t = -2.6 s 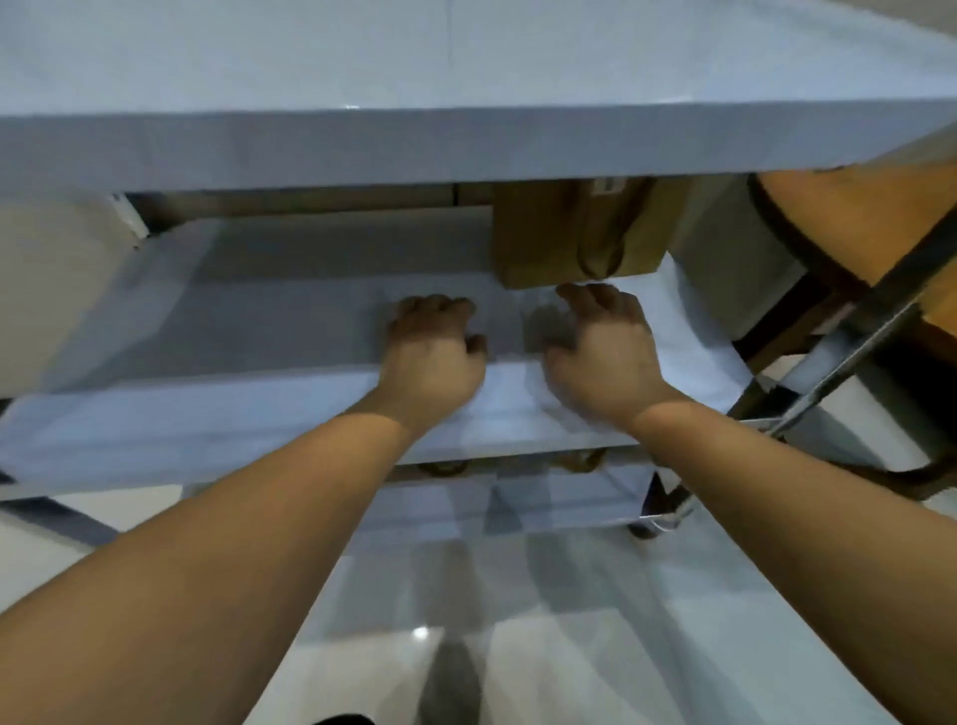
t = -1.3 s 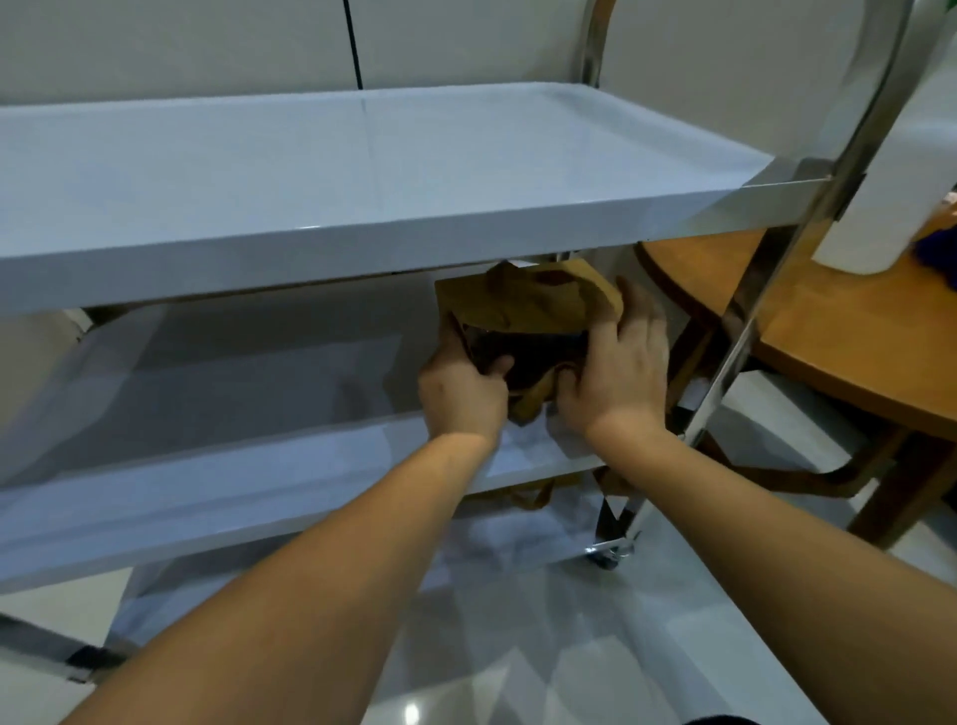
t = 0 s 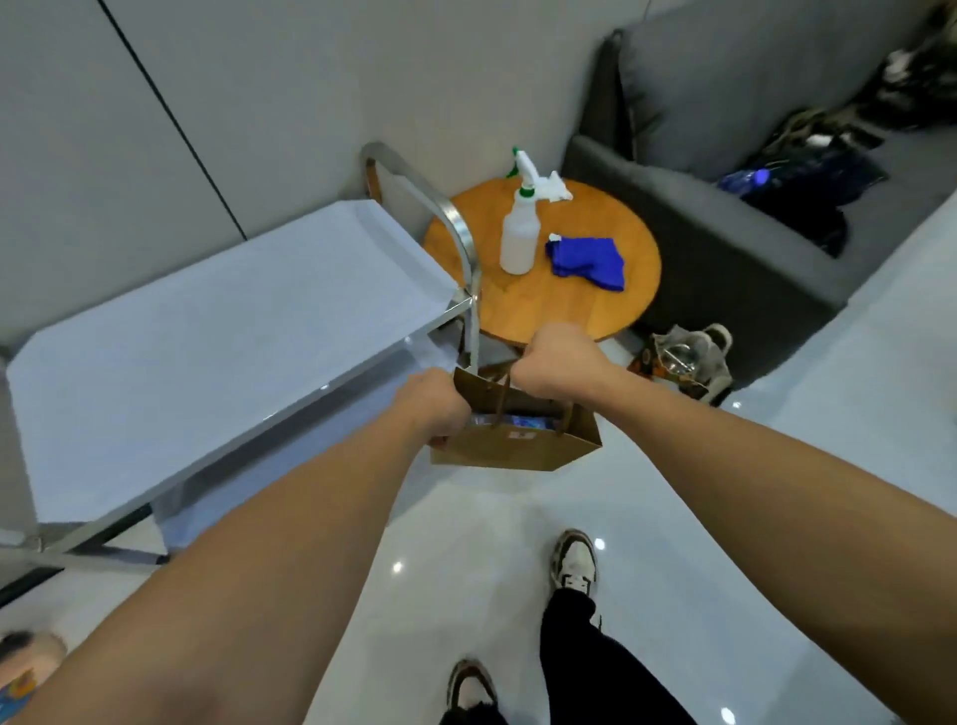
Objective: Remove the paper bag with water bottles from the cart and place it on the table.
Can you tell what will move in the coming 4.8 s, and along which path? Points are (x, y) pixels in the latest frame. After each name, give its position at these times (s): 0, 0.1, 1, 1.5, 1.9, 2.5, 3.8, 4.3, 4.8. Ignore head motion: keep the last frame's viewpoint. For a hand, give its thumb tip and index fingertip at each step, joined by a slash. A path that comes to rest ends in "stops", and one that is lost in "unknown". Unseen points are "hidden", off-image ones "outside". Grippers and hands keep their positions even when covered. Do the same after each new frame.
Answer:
brown paper bag with water bottle: (516, 429) (559, 414) outside outside outside outside outside outside hidden
left hand: (466, 415)/(458, 411) (487, 387)/(492, 387) outside outside outside outside outside unknown
right hand: (519, 373)/(527, 379) (564, 341)/(569, 348) outside outside outside outside outside unknown

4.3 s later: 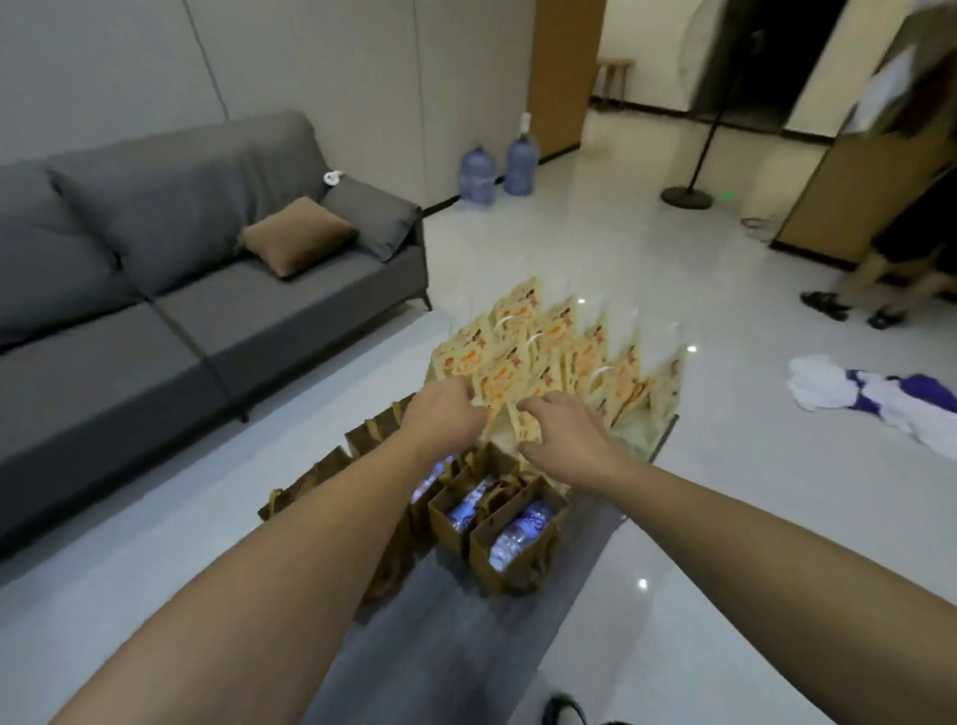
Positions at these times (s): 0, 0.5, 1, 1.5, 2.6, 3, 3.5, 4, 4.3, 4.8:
left hand: (485, 402)/(473, 395) (888, 429)/(866, 398) outside outside outside outside outside outside outside outside
right hand: (517, 441)/(520, 401) (899, 475)/(918, 437) outside outside outside outside outside outside outside outside

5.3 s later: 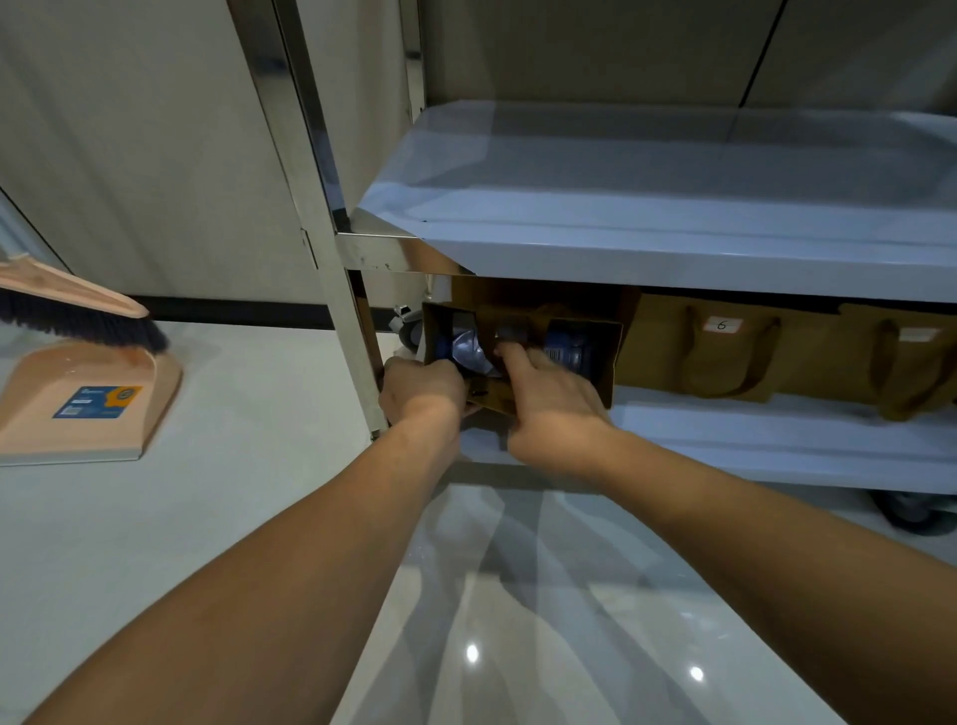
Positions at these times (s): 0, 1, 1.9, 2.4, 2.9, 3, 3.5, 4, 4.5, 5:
brown paper bag with water bottle: (519, 356) (520, 369) (601, 659) hidden hidden hidden hidden hidden hidden hidden
left hand: (438, 372)/(431, 361) (427, 377)/(422, 372) (430, 714)/outside unknown
right hand: (514, 424)/(496, 346) (489, 418)/(508, 395) (677, 546)/(761, 608) unknown

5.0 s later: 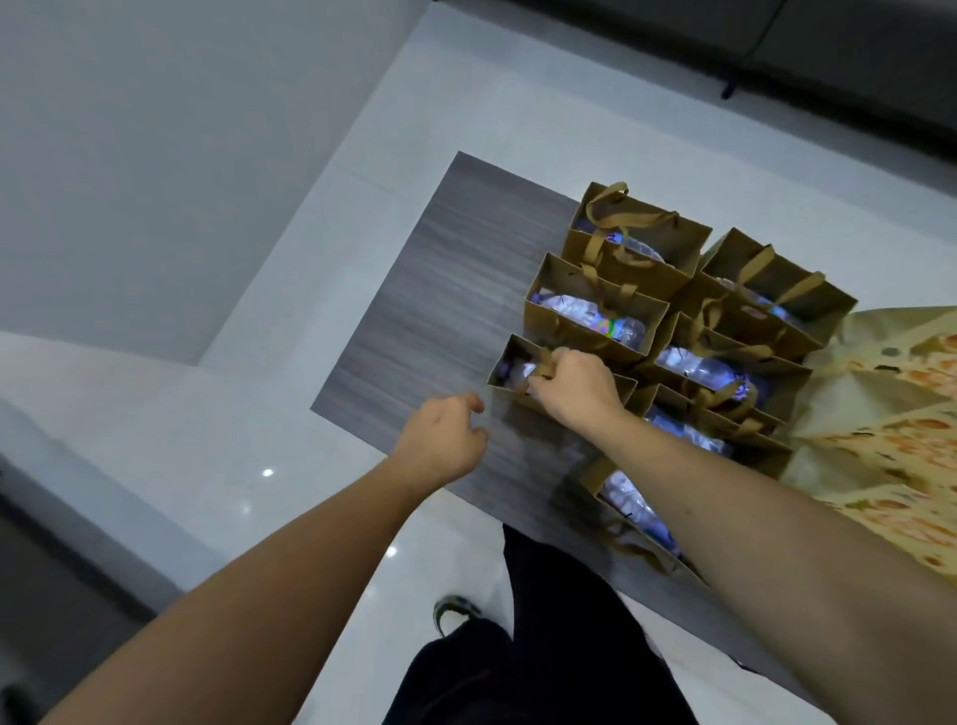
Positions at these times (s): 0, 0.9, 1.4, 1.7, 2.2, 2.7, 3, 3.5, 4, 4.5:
brown paper bag with water bottle: (550, 381) (542, 405) stops
left hand: (484, 423)/(479, 401) outside outside outside outside outside outside outside outside outside
right hand: (531, 370)/(542, 378) outside outside outside outside outside outside outside outside outside

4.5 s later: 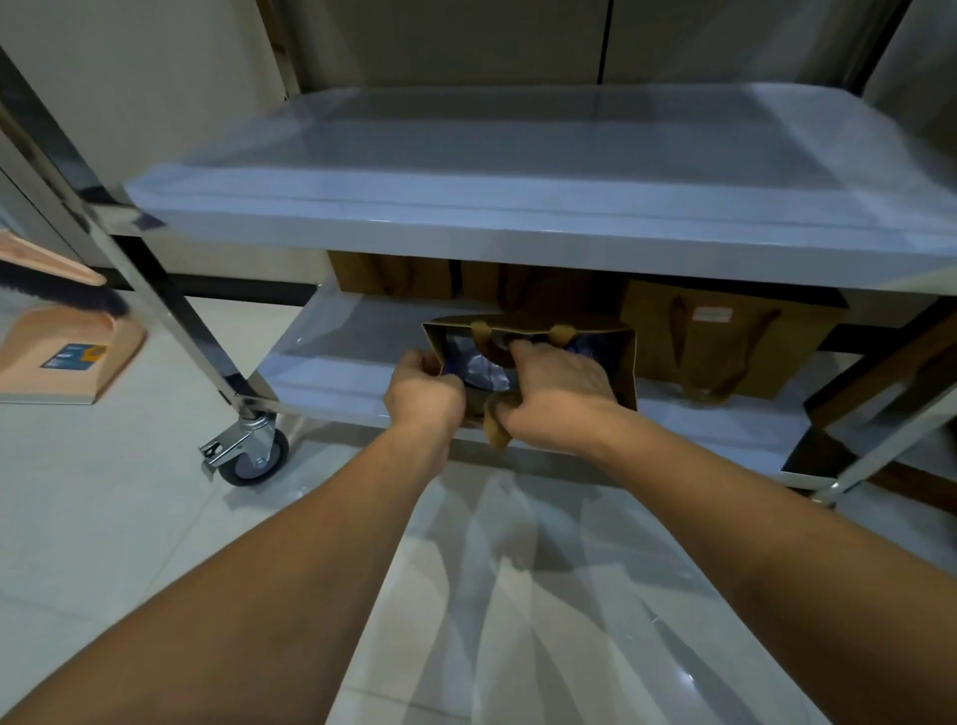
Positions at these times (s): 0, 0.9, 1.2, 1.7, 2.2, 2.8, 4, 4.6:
brown paper bag with water bottle: (531, 371) (630, 555) hidden hidden hidden hidden hidden hidden
left hand: (445, 382)/(449, 361) (498, 571)/(451, 562) unknown
right hand: (489, 399)/(492, 359) (715, 405)/(735, 372) unknown

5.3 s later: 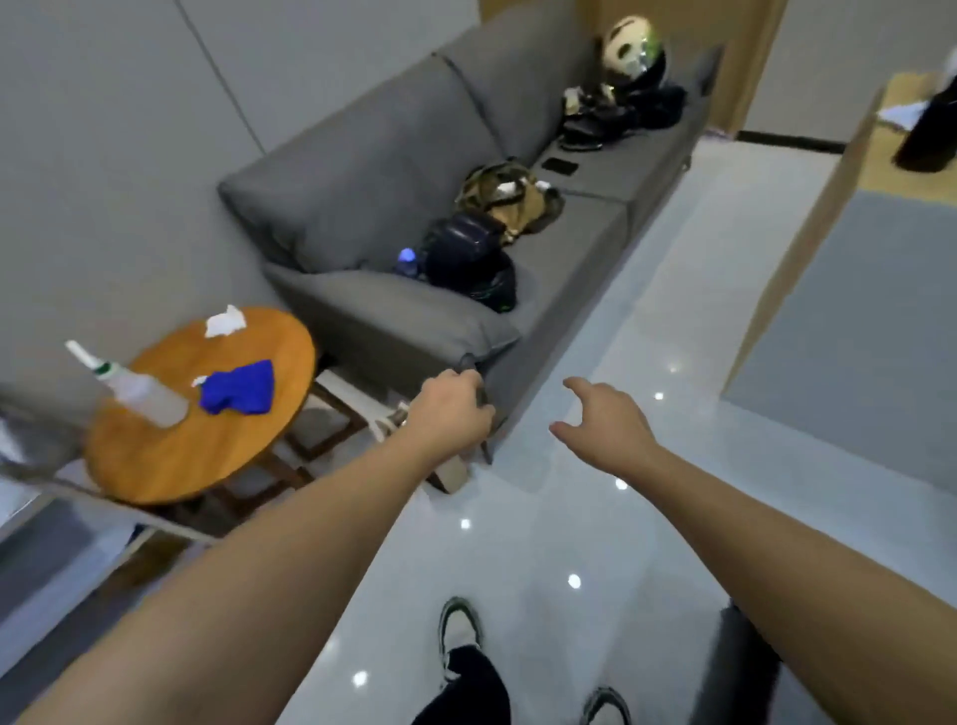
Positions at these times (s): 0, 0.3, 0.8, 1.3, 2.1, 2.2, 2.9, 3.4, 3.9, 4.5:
brown paper bag with water bottle: (149, 561) (149, 561) (149, 561) (149, 561) (149, 561) (149, 561) (131, 582) (154, 575) (148, 596) outside
left hand: (489, 406)/(475, 389) (264, 501)/(255, 478) outside outside (118, 670)/(117, 665) (122, 660)/(122, 653) (92, 613)/(95, 614) (106, 620)/(103, 620) (121, 639)/(120, 639) outside
right hand: (551, 422)/(569, 379) (324, 486)/(332, 431) (14, 685)/(43, 617) outside/(2, 648) (153, 626)/(152, 606) (145, 614)/(140, 595) (128, 618)/(134, 624) (128, 609)/(128, 582) (129, 649)/(137, 643) (19, 718)/(34, 709)

